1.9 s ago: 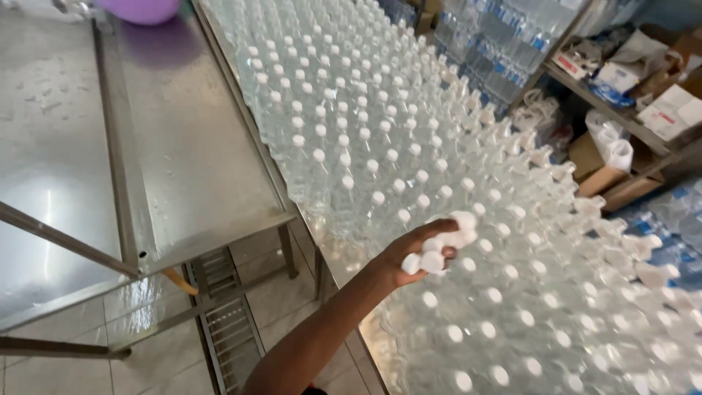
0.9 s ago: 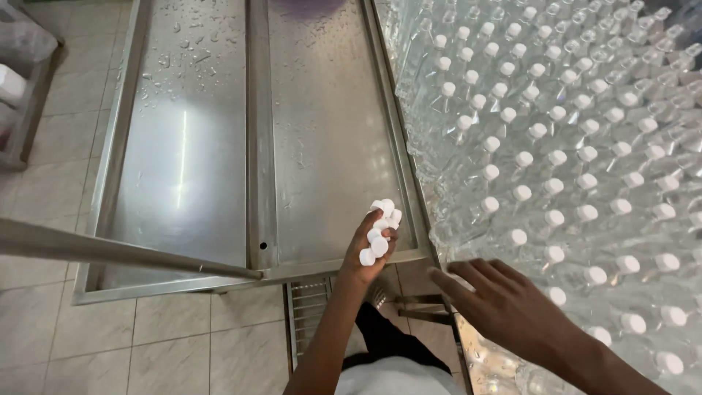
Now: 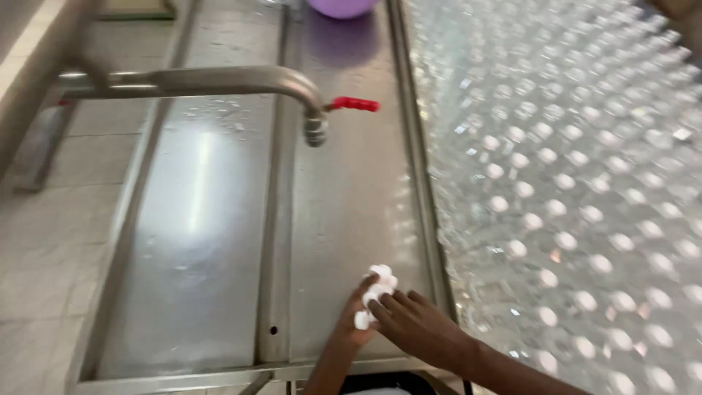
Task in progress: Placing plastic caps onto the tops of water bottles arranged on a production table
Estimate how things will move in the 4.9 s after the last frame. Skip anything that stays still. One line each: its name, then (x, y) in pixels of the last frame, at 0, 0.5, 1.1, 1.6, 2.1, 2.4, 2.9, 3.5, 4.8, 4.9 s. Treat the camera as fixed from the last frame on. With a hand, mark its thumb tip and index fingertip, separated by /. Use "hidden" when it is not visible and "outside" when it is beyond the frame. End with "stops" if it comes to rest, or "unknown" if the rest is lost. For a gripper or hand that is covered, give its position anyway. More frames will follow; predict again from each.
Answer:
handful of white bottle caps: (375, 292) (346, 289) (349, 295) (375, 276) (391, 251) (404, 258) (413, 241) (409, 229) (384, 238) (387, 236)
white bottle cap: hidden (503, 144) hidden hidden hidden (481, 109) stops
white bottle cap: hidden hidden hidden hidden hidden hidden (426, 217) (428, 197) (501, 103) (500, 104)
left hand: (376, 276)/(388, 276) (345, 276)/(352, 271) (349, 277)/(350, 279) (376, 259)/(376, 262) (394, 234)/(395, 236) (414, 229)/(417, 234) (423, 219)/(429, 224) (415, 216)/(417, 219) (388, 231)/(388, 236) (388, 227)/(392, 228)
right hand: (391, 324)/(372, 304) (491, 142)/(505, 150) unknown

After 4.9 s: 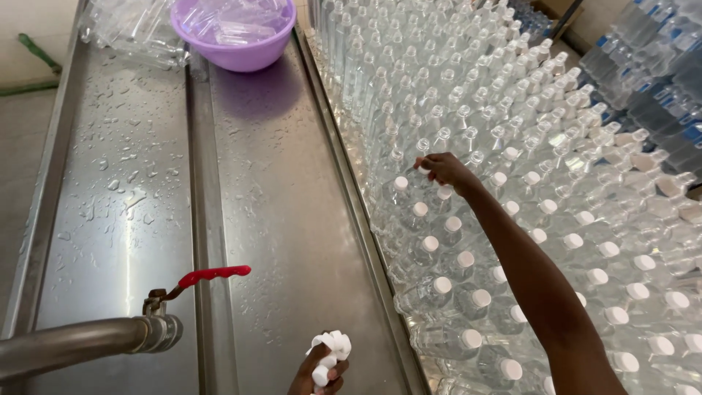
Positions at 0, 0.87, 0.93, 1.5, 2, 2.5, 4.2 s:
handful of white bottle caps: (329, 354) (351, 364) (352, 365) (327, 370) (335, 362) (342, 354) (341, 359)
white bottle cap: hidden (369, 334) (371, 333) (440, 184) (452, 151) (445, 162) (443, 157)
left hand: (327, 343)/(333, 340) (360, 343)/(361, 338) (361, 346)/(363, 338) (327, 361)/(338, 355) unknown
right hand: (420, 160)/(415, 168) (367, 352)/(348, 328) (370, 349)/(351, 326) (431, 190)/(433, 176) (436, 153)/(441, 151) (445, 154)/(437, 163) (464, 152)/(459, 157)

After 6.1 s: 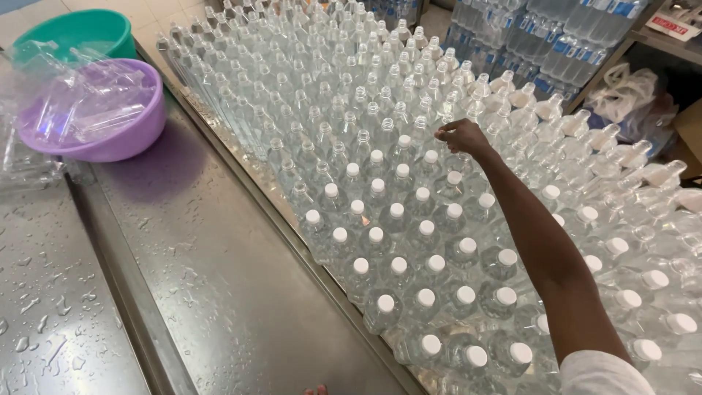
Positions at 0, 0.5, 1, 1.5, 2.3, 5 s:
handful of white bottle caps: hidden hidden outside (325, 360) (322, 393) hidden
white bottle cap: hidden hidden hidden hidden (322, 355) (295, 185)
right hand: (437, 133)/(439, 130) (438, 130)/(438, 129) (436, 135)/(434, 139) (346, 323)/(319, 305) (325, 346)/(318, 357) (453, 157)/(458, 135)

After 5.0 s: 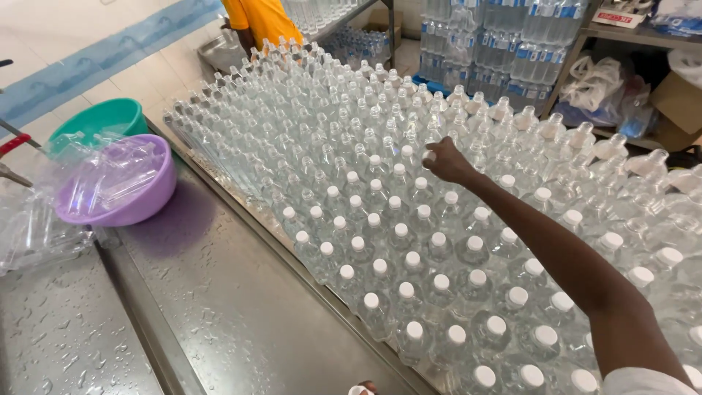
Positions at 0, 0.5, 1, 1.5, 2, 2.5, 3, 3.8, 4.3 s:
white bottle cap: hidden hidden hidden hidden (369, 376) (351, 377) (309, 365) (305, 191) (309, 195)
right hand: (419, 167)/(421, 149) (419, 157)/(424, 162) (424, 163)/(426, 167) (396, 184)/(403, 165) (372, 387)/(355, 376) (346, 370)/(334, 369) (307, 366)/(302, 364) (291, 196)/(305, 197) (303, 192)/(305, 198)

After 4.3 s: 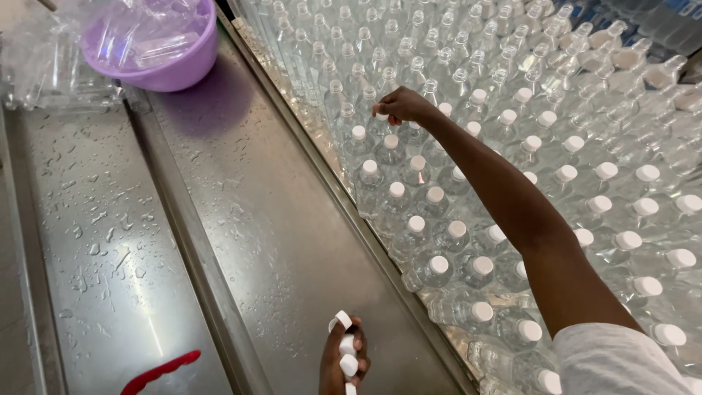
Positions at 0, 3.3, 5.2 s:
handful of white bottle caps: (347, 349) outside hidden
left hand: (343, 322)/(358, 323) outside unknown
right hand: (376, 108)/(375, 116) outside unknown

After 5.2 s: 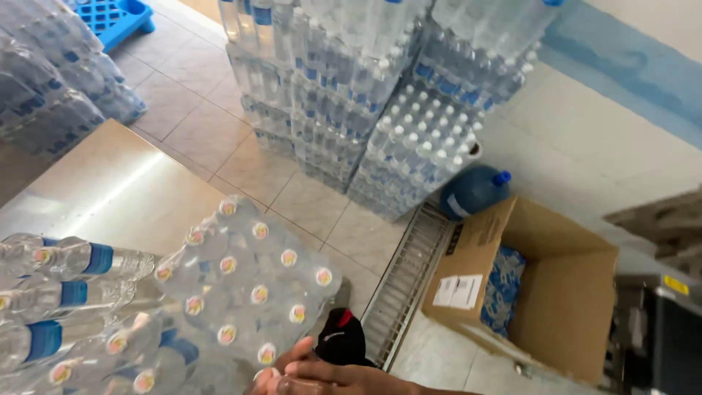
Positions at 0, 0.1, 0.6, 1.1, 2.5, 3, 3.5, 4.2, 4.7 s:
handful of white bottle caps: hidden (315, 332) (346, 157) (262, 147) outside outside outside outside outside
left hand: (302, 344)/(291, 367) (295, 313)/(330, 288) (330, 154)/(337, 138) (248, 160)/(236, 153) outside outside outside outside outside
right hand: outside/(272, 392) (319, 340)/(303, 328) (342, 148)/(329, 140) (250, 97)/(237, 103) unknown

